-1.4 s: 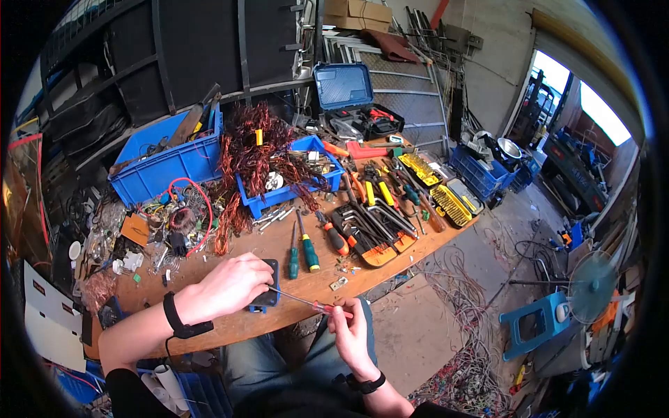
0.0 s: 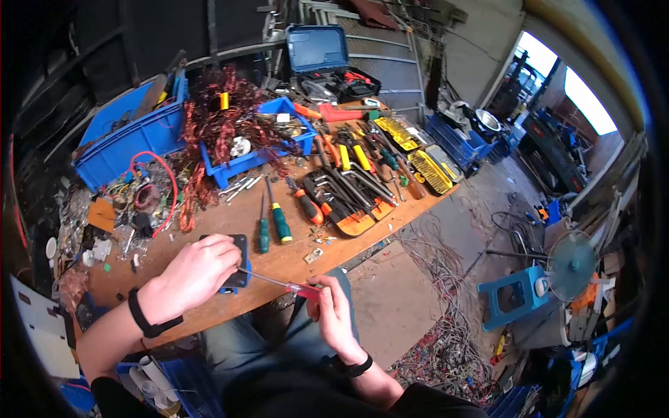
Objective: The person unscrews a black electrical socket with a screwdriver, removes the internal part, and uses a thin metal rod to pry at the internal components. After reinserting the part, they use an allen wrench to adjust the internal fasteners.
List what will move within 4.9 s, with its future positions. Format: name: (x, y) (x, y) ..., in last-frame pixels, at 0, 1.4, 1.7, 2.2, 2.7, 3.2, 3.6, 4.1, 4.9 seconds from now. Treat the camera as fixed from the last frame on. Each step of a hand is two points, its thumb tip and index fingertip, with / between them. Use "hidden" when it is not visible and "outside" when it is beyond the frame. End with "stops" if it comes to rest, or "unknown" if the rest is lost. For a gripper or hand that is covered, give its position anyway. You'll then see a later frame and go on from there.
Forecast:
red-handled screwdriver: (293, 287) (294, 292) (292, 293) (292, 292) (294, 292) (305, 293) (307, 293) (292, 293) (287, 293)
black and blue electrical socket: (230, 261) (224, 258) (224, 258) (223, 259) (224, 259) (227, 262) (216, 263) (227, 261) (230, 261)
left hand: (232, 274)/(234, 266) (229, 272)/(230, 265) (229, 272)/(231, 265) (229, 274)/(234, 263) (230, 274)/(233, 267) (233, 266)/(237, 255) (206, 219)/(209, 203) (225, 271)/(230, 260) (227, 268)/(232, 259)
right hand: (316, 290)/(310, 281) (315, 296)/(316, 287) (316, 295)/(313, 287) (314, 292)/(314, 282) (316, 293)/(312, 285) (329, 293)/(324, 288) (332, 293)/(324, 290) (314, 293)/(310, 292) (308, 301)/(307, 294)

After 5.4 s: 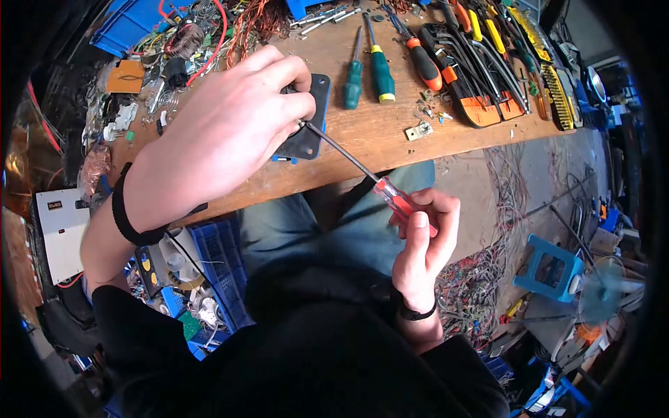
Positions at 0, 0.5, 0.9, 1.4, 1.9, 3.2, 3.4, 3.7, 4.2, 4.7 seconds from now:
black and blue electrical socket: (297, 115) (294, 115) (295, 115) (297, 114) (292, 109) (285, 109) stops
left hand: (287, 126)/(295, 114) (288, 127)/(299, 114) (288, 129)/(299, 116) (287, 131)/(307, 111) (286, 130)/(288, 105) (284, 153)/(298, 125) (284, 147)/(300, 122) (284, 150)/(298, 123) (280, 147)/(300, 121) (282, 145)/(302, 117)
right hand: (416, 212)/(416, 199) (407, 222)/(413, 202) (398, 217)/(409, 197) (401, 208)/(412, 191) (402, 198)/(404, 184) (418, 190)/(419, 175) (413, 191)/(414, 177) (403, 203)/(411, 186) stops

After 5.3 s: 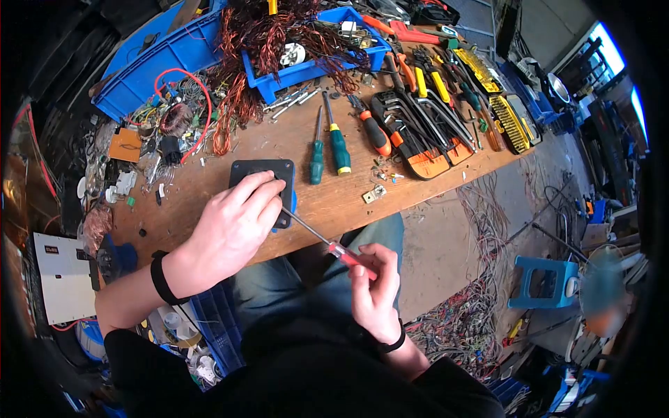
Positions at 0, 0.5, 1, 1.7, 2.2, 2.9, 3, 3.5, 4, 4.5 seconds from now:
right hand: (360, 262)/(364, 247) (351, 259)/(365, 246) (357, 263)/(367, 244) (358, 263)/(361, 248) (356, 263)/(362, 247) (343, 271)/(351, 248) (346, 267)/(358, 244) (345, 269)/(357, 246) (361, 262)/(364, 246) (355, 271)/(357, 255)

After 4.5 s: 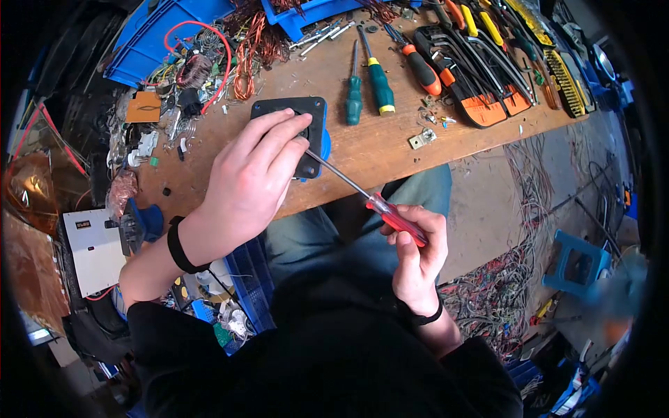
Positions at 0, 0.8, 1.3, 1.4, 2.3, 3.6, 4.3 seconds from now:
red-handled screwdriver: (375, 202) (436, 190) (413, 185) (409, 172) (328, 156) (338, 109) (341, 109)
black and blue electrical socket: (290, 138) (287, 138) (294, 138) (293, 141) (291, 141) (297, 166) (294, 160)
left hand: (290, 157)/(299, 145) (173, 72)/(169, 59) (284, 165)/(274, 117) (283, 163)/(259, 118) (284, 163)/(256, 123) (298, 193)/(259, 161) (300, 183)/(265, 162)
right hand: (398, 232)/(401, 212) (468, 215)/(461, 194) (472, 211)/(454, 178) (467, 205)/(455, 164) (320, 174)/(372, 129) (349, 158)/(335, 127) (351, 156)/(349, 128)

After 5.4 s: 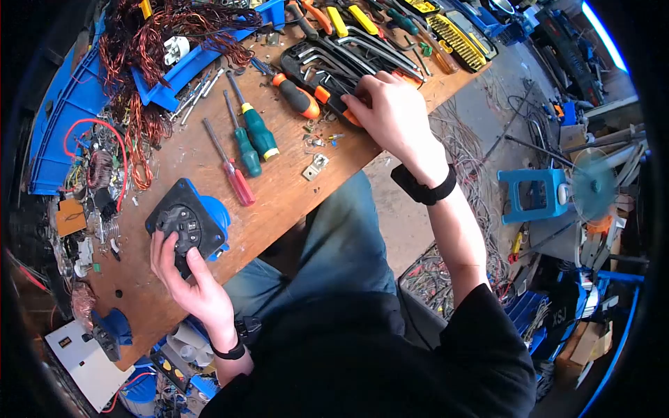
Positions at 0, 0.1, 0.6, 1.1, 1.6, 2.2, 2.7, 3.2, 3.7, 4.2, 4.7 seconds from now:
thin allen key: hidden hidden hidden (337, 165) (304, 246) hidden hidden hidden hidden hidden hidden
left hand: (187, 250)/(169, 234) (186, 249)/(168, 233) (188, 250)/(170, 233) (188, 264)/(159, 249) (283, 273)/(277, 265) (177, 289)/(159, 278) (191, 292)/(184, 300) (201, 295)/(189, 304) (192, 277)/(168, 264) (203, 274)/(175, 259) (204, 276)/(174, 260)
right hand: (348, 101)/(364, 97) (347, 99)/(362, 96) (362, 96)/(371, 96) (357, 175)/(359, 187) (320, 215)/(321, 215) (359, 107)/(360, 99) (356, 97)/(365, 92) (418, 58)/(418, 49) (533, 217)/(550, 153) unknown

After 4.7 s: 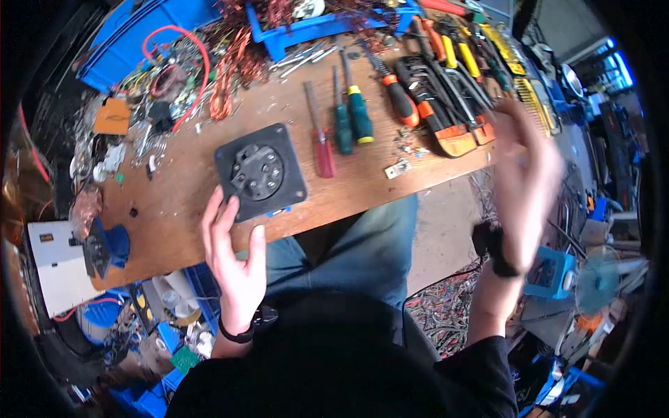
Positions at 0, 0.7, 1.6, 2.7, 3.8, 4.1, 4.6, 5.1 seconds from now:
dark L-shaped allen key: hidden hidden hidden hidden hidden (501, 128) (370, 253) (302, 239)
left hand: (256, 228)/(234, 199) (250, 243)/(227, 215) (229, 222)/(214, 199) (231, 217)/(202, 192) (233, 219)/(207, 192) (233, 218)/(210, 191) (346, 254)/(337, 236) (293, 241)/(280, 237)
right hand: (511, 127)/(514, 117) (449, 163)/(450, 164) (453, 163)/(459, 165) (488, 139)/(490, 129) (493, 117)/(499, 115) (496, 125)/(499, 127) (365, 267)/(360, 267) (310, 255)/(306, 241)

